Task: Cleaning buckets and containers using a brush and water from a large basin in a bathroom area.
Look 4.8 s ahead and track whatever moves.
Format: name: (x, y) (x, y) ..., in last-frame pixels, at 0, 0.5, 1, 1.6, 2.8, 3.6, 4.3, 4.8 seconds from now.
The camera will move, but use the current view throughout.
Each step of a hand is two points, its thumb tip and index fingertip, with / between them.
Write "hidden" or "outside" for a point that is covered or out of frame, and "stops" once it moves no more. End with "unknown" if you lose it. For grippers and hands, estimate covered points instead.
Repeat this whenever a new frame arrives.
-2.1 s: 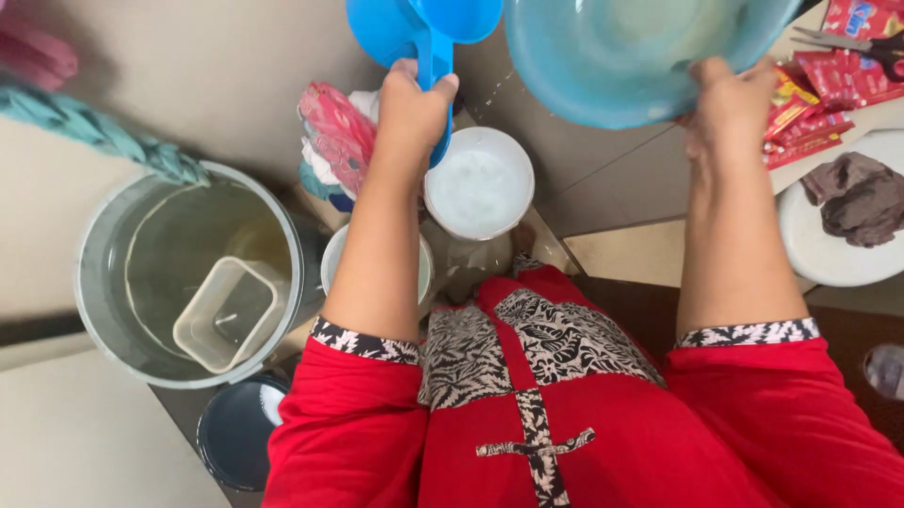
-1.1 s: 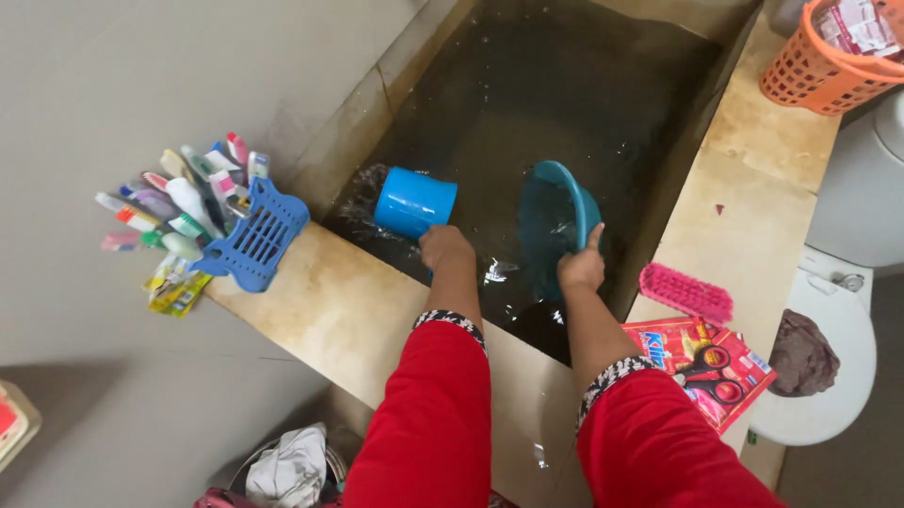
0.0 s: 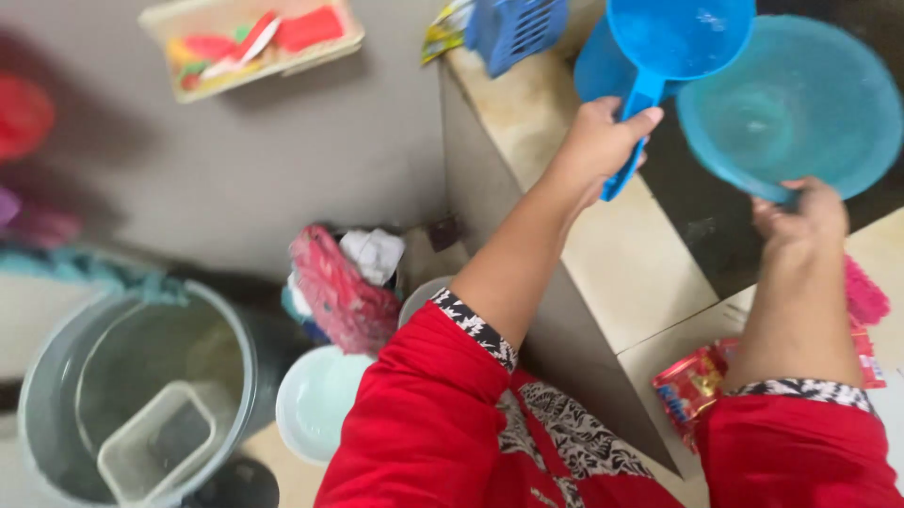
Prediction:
blue plastic water dipper: (664, 42) (445, 241) (382, 366) (389, 378) (394, 294) (524, 234) (589, 55) (615, 31)
light blue plastic basin: (788, 107) (604, 264) (516, 336) (524, 390) (489, 333) (651, 219) (783, 127) (754, 112)
left hand: (658, 113)/(647, 124) (455, 314)/(452, 324) (398, 420)/(389, 418) (408, 431)/(399, 426) (390, 393)/(378, 378) (534, 216)/(534, 229) (582, 110)/(573, 116) (623, 70)/(630, 35)
right hand: (785, 180)/(777, 179) (629, 309)/(625, 278) (562, 390)/(564, 389) (558, 427)/(558, 420) (520, 380)/(527, 330) unknown

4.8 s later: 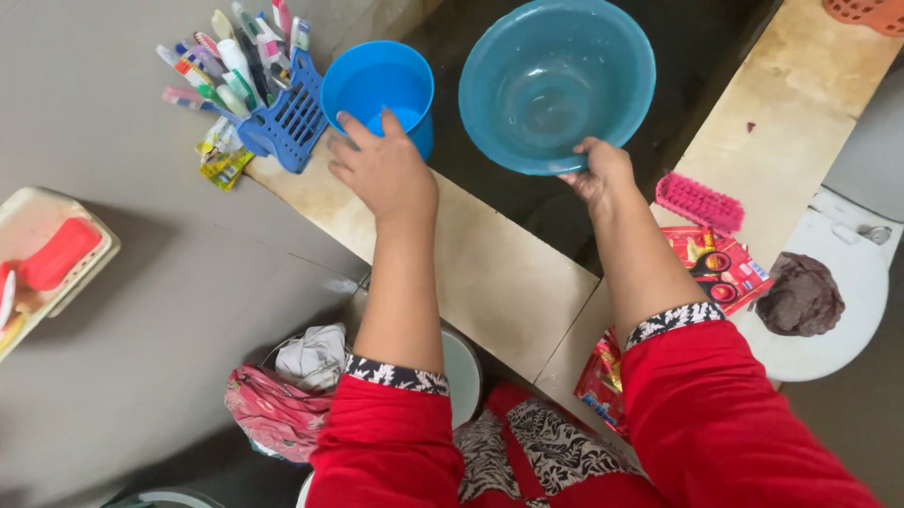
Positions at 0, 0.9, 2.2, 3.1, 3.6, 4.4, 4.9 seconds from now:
blue plastic water dipper: (377, 99) (366, 130) stops
light blue plastic basin: (557, 87) (612, 78) (596, 121) outside outside (395, 417) (635, 120)
left hand: (394, 142)/(379, 111) (516, 149)/(504, 122) (544, 191)/(495, 150) outside outside outside (537, 208)/(497, 173)
right hand: (581, 144)/(579, 142) (615, 134)/(663, 79) (647, 174)/(646, 168) outside outside (505, 413)/(483, 395) (635, 154)/(699, 110)

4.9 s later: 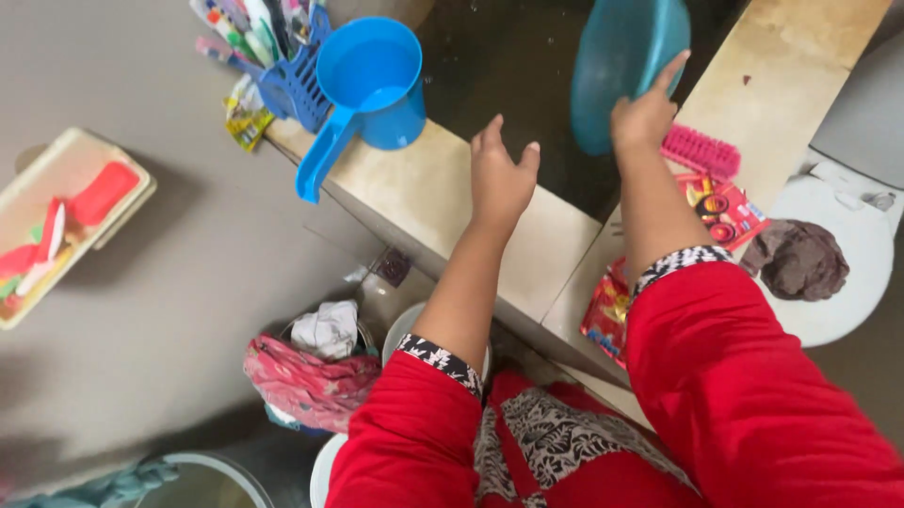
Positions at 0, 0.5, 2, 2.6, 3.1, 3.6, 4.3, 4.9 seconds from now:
light blue plastic basin: (627, 71) (571, 119) (378, 457) (381, 450) (396, 419) (388, 393) (389, 423) (412, 452)
left hand: (534, 146)/(496, 115) (514, 154)/(496, 135) outside/(352, 497) outside/(323, 504) (416, 465)/(347, 479) (427, 456)/(356, 465) (395, 479)/(337, 482) outside/(344, 494)
right hand: (628, 103)/(688, 58) (598, 148)/(604, 139) (453, 438)/(450, 436) (455, 424)/(449, 429) (464, 406)/(461, 413) (452, 413)/(436, 414) (444, 419)/(445, 411) (489, 466)/(489, 473)

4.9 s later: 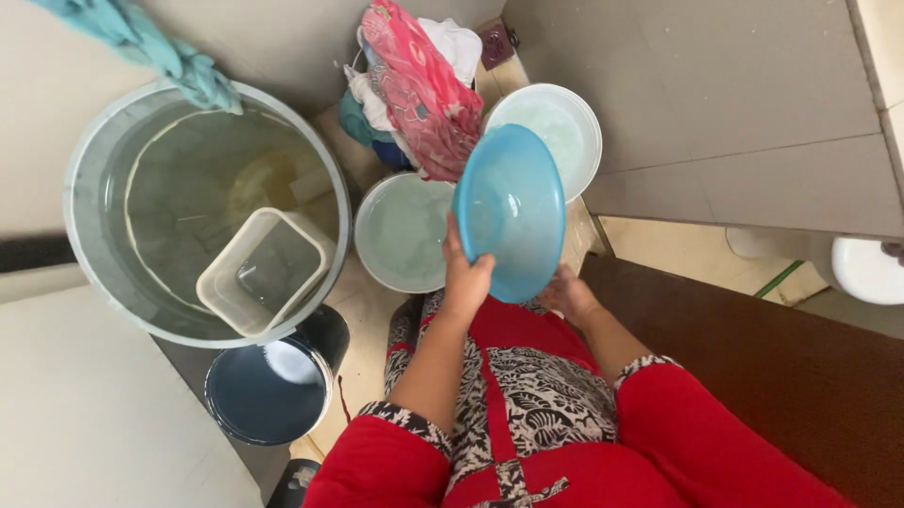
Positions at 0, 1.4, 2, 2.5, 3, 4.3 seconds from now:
light blue plastic basin: (510, 212) (543, 134) (513, 172) (486, 199) (494, 199) (466, 237)
white plastic bucket: (545, 138) (545, 138) (545, 138) (545, 138) (550, 147) (538, 206)
left hand: (487, 255)/(452, 209) (503, 168)/(499, 159) (471, 210)/(466, 200) (445, 233)/(439, 223) (450, 235)/(447, 229) (429, 266)/(422, 259)
right hand: (560, 263)/(546, 272) (571, 182)/(570, 176) (539, 215)/(542, 205) (529, 231)/(526, 222) (552, 202)/(557, 194) (499, 269)/(501, 259)

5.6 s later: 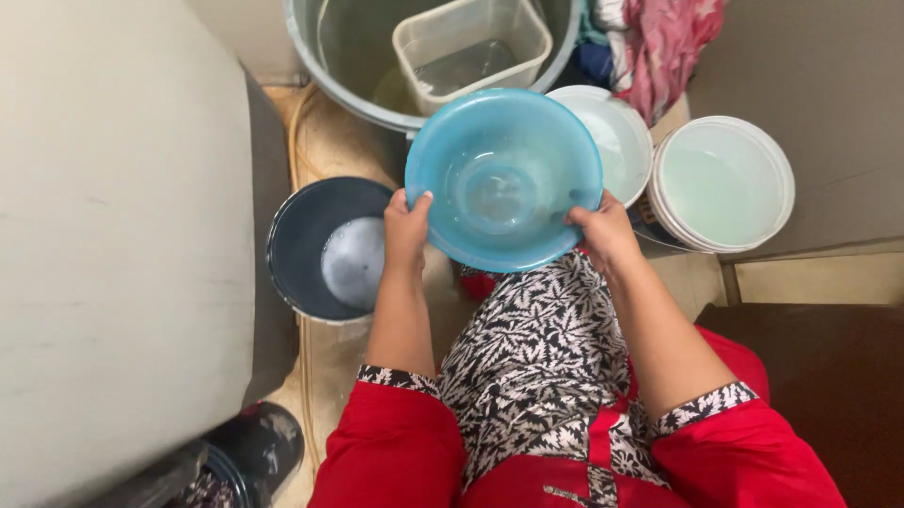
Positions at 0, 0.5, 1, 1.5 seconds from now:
light blue plastic basin: (503, 179) (370, 221) (352, 227) (342, 219)
left hand: (428, 194)/(427, 190) (328, 261)/(309, 246) (286, 283)/(304, 274) (321, 294)/(311, 292)
right hand: (567, 215)/(568, 193) (441, 236)/(440, 227) (413, 232)/(412, 222) (400, 216)/(397, 208)

